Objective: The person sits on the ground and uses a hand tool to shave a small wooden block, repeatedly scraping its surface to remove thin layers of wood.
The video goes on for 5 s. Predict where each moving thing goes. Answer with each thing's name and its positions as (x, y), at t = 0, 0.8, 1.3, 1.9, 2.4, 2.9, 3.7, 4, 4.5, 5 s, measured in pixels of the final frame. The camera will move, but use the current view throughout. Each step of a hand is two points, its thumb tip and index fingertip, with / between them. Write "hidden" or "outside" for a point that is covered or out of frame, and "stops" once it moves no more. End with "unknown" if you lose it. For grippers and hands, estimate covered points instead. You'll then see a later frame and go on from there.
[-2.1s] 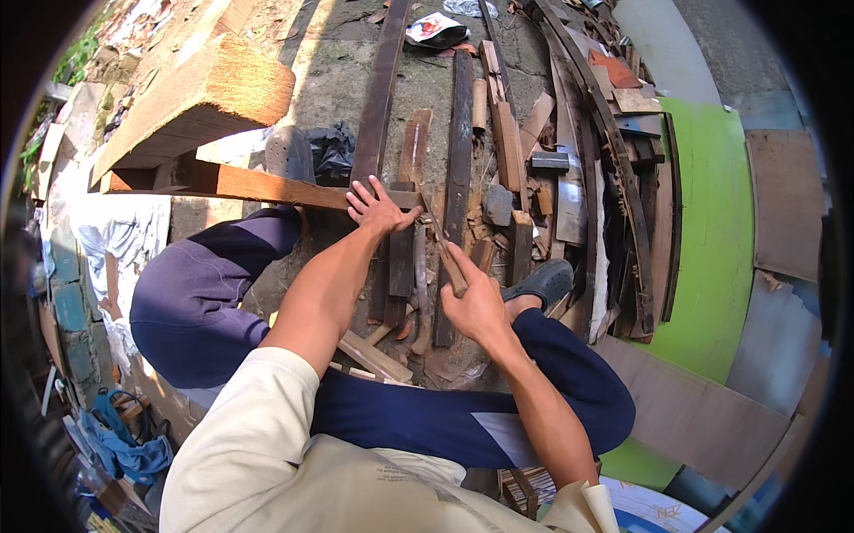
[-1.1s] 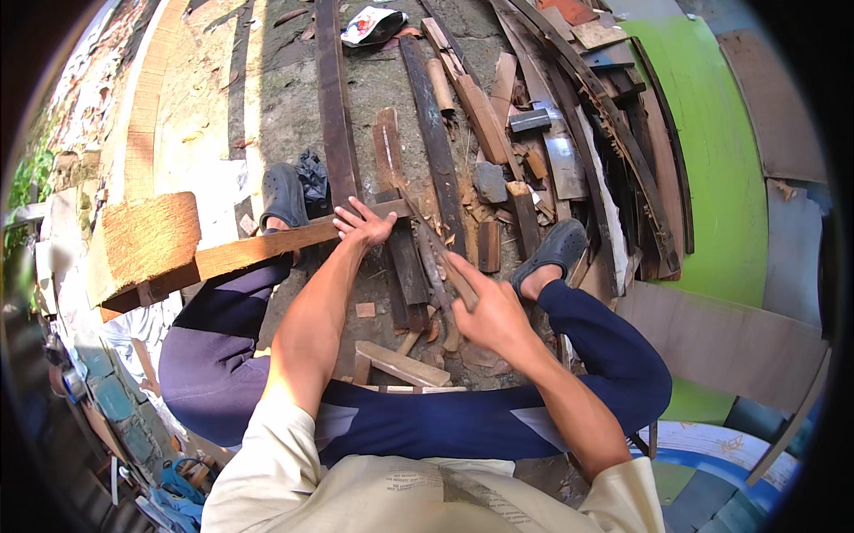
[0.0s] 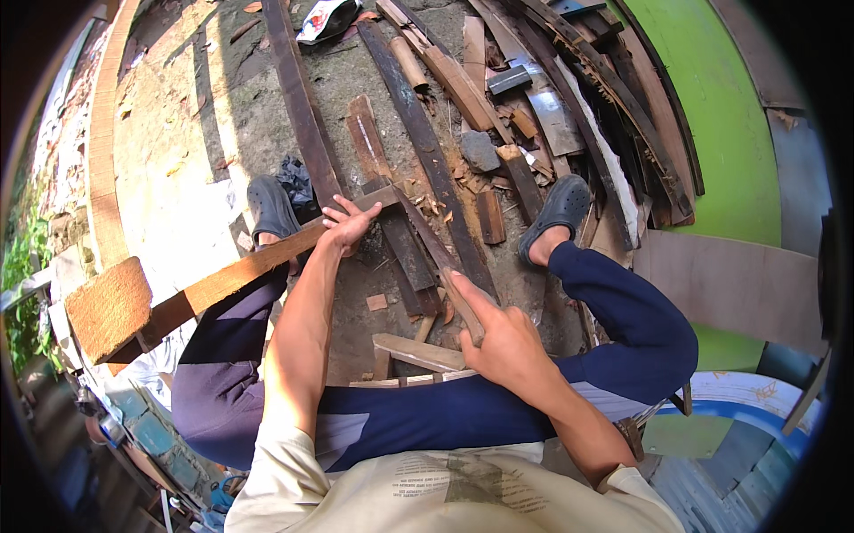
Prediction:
hand saw with wooden handle: (440, 257) (449, 260) (456, 258) (426, 222) (423, 229) (504, 229) (487, 217) stops
machete with wooden handle: (445, 264) (445, 264) (445, 264) (445, 264) (445, 264) (445, 264) (445, 264) (444, 262) (452, 262) (468, 160)
left hand: (381, 203)/(348, 201) (332, 242)/(324, 209) (337, 239)/(324, 209) (373, 203)/(343, 198) (372, 197)/(338, 188) (421, 204)/(379, 182) (399, 202)/(356, 183) (441, 260)/(431, 229) (321, 233)/(296, 219) (319, 250)/(292, 250)
right hand: (459, 323)/(452, 265) (466, 322)/(461, 267) (466, 306)/(461, 251) (445, 279)/(439, 228) (435, 299)/(435, 243) (506, 296)/(517, 253) (464, 301)/(471, 288) (455, 301)/(463, 294) (456, 298)/(457, 296) (444, 216)/(449, 213)

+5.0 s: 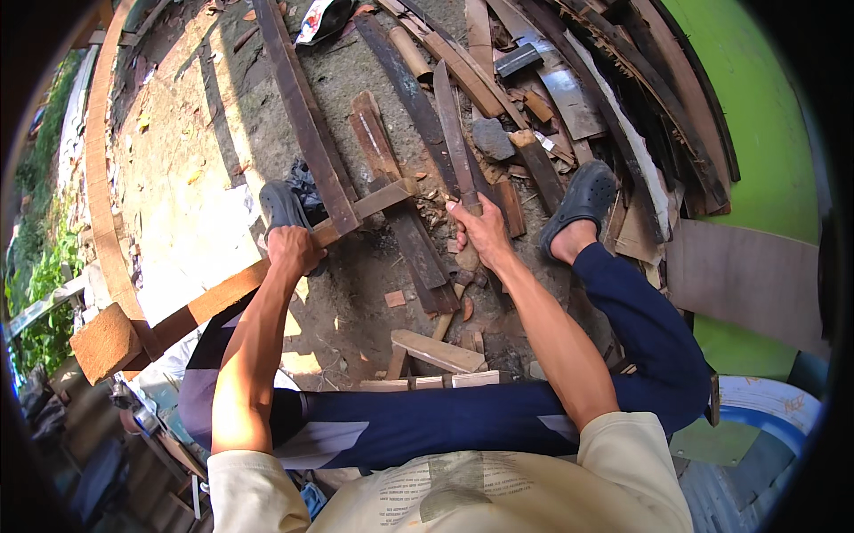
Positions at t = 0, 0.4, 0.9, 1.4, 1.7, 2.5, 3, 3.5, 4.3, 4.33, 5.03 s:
machete with wooden handle: (458, 153) (428, 168) (420, 178) (423, 173) (412, 178) (413, 180) (410, 183) (433, 181) (421, 146) (423, 140) (418, 147)
left hand: (325, 253)/(299, 255) (323, 256)/(297, 256) (321, 253)/(297, 255) (323, 256)/(299, 256) (322, 255)/(299, 255) (323, 256)/(299, 256) (329, 255)/(301, 253) (401, 194)/(389, 180) (331, 260)/(299, 258) (332, 260)/(299, 258) (332, 252)/(299, 257)
right hand: (445, 212)/(453, 208) (431, 221)/(444, 211) (428, 222)/(431, 225) (431, 221)/(437, 219) (440, 220)/(449, 211) (415, 226)/(420, 225) (419, 231)/(425, 228) (444, 236)/(451, 235) (438, 206)/(443, 203) stops

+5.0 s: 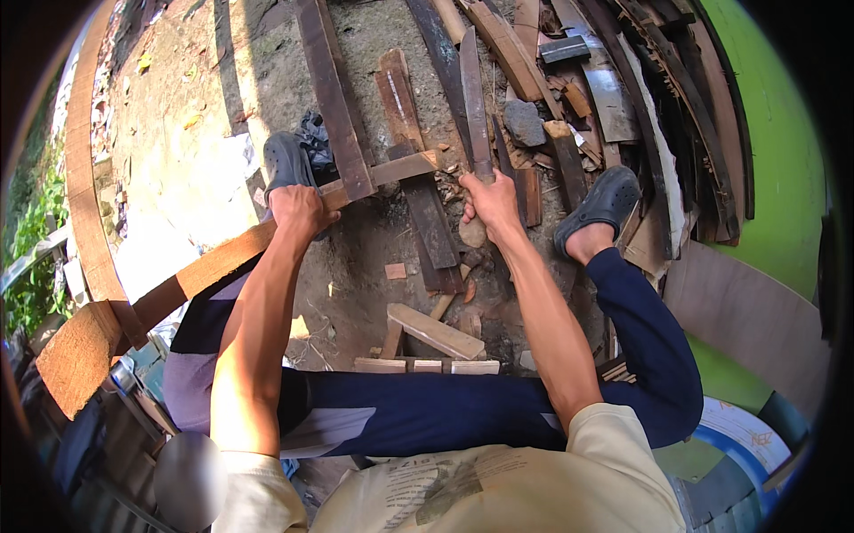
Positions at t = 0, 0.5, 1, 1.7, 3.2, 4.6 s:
machete with wooden handle: (476, 123) (443, 138) (443, 151) (442, 147) (472, 132) (434, 150)
left hand: (339, 216)/(302, 217) (337, 219)/(305, 215) (339, 215)/(302, 215) (338, 216)/(307, 211) (359, 187)/(322, 172) (332, 212)/(296, 226)
right hand: (460, 179)/(468, 180) (456, 193)/(467, 191) (445, 201)/(455, 200) (445, 202)/(453, 201) (460, 195)/(469, 196) (444, 208)/(449, 205)

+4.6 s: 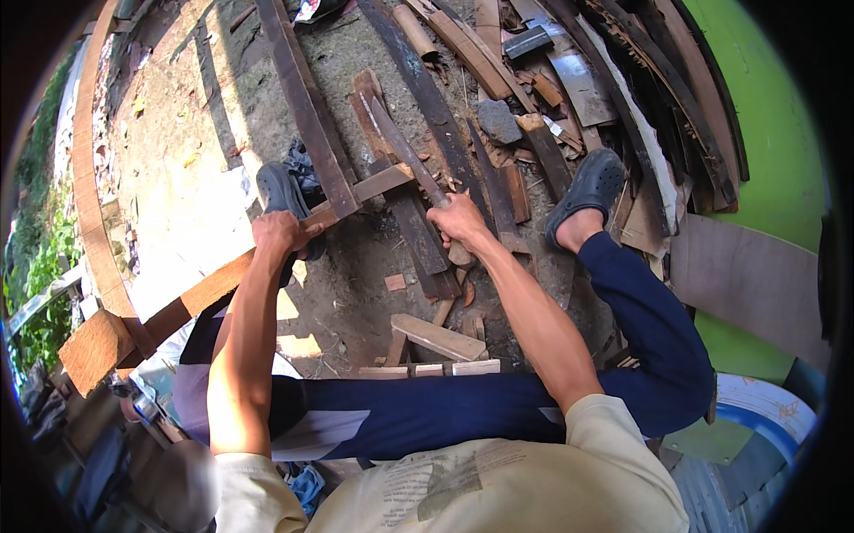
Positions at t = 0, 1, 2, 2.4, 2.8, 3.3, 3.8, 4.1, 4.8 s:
machete with wooden handle: (412, 160) (462, 135) (415, 163) (451, 138) (445, 139) (455, 129) (419, 170) (441, 145) (445, 160)
left hand: (324, 231)/(293, 247) (325, 229)/(293, 246) (324, 227)/(290, 236) (392, 179)/(371, 149) (442, 237)/(440, 218) (327, 236)/(299, 232) (308, 234)/(299, 233) stops
right hand: (429, 215)/(435, 211) (443, 188)/(449, 188) (429, 208)/(437, 210) (458, 199)/(467, 197) (446, 199)/(459, 195) (453, 189)/(463, 192) (441, 219)/(448, 218) (441, 216)/(452, 216) (446, 202)/(456, 206)

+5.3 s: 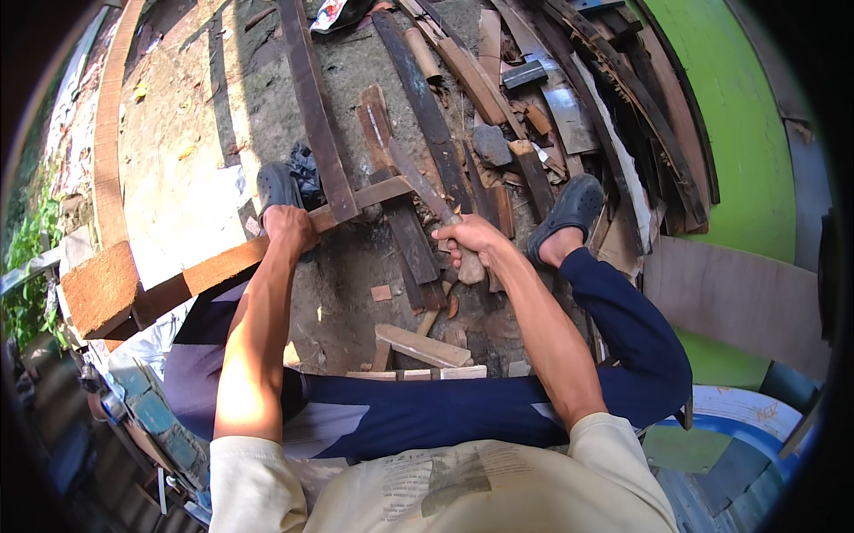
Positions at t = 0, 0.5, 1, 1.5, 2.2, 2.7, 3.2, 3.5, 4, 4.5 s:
machete with wooden handle: (426, 191) (431, 187) (428, 190) (425, 198) (424, 192) (440, 183) (427, 196) (456, 157) (429, 197) (430, 194)
right hand: (435, 233)/(443, 236) (440, 229)/(448, 230) (429, 233)/(435, 236) (426, 236)/(438, 240) (428, 227)/(437, 234) (439, 222)/(448, 228) (418, 231)/(427, 240) (455, 198)/(462, 209) (435, 223)/(439, 234) (432, 217)/(435, 225)

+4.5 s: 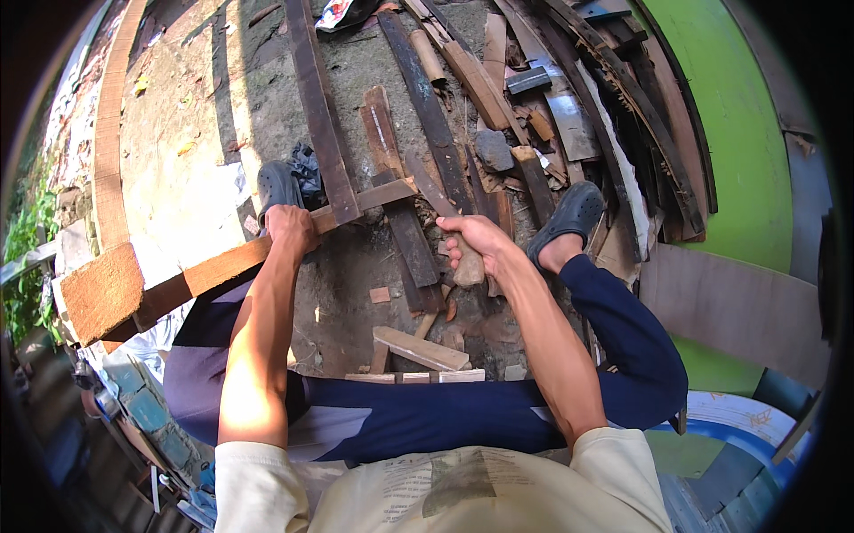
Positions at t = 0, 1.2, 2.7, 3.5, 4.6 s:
machete with wooden handle: (435, 197) (437, 203) (444, 256) (445, 253) (448, 263)
left hand: (305, 234)/(298, 232) (307, 231)/(300, 228) (404, 185)/(391, 183) (411, 161)/(402, 168) (352, 215)/(315, 198)
right hand: (437, 220)/(439, 228) (442, 233)/(446, 242) (448, 298)/(463, 286) (458, 303)/(463, 296) (508, 245)/(515, 221)

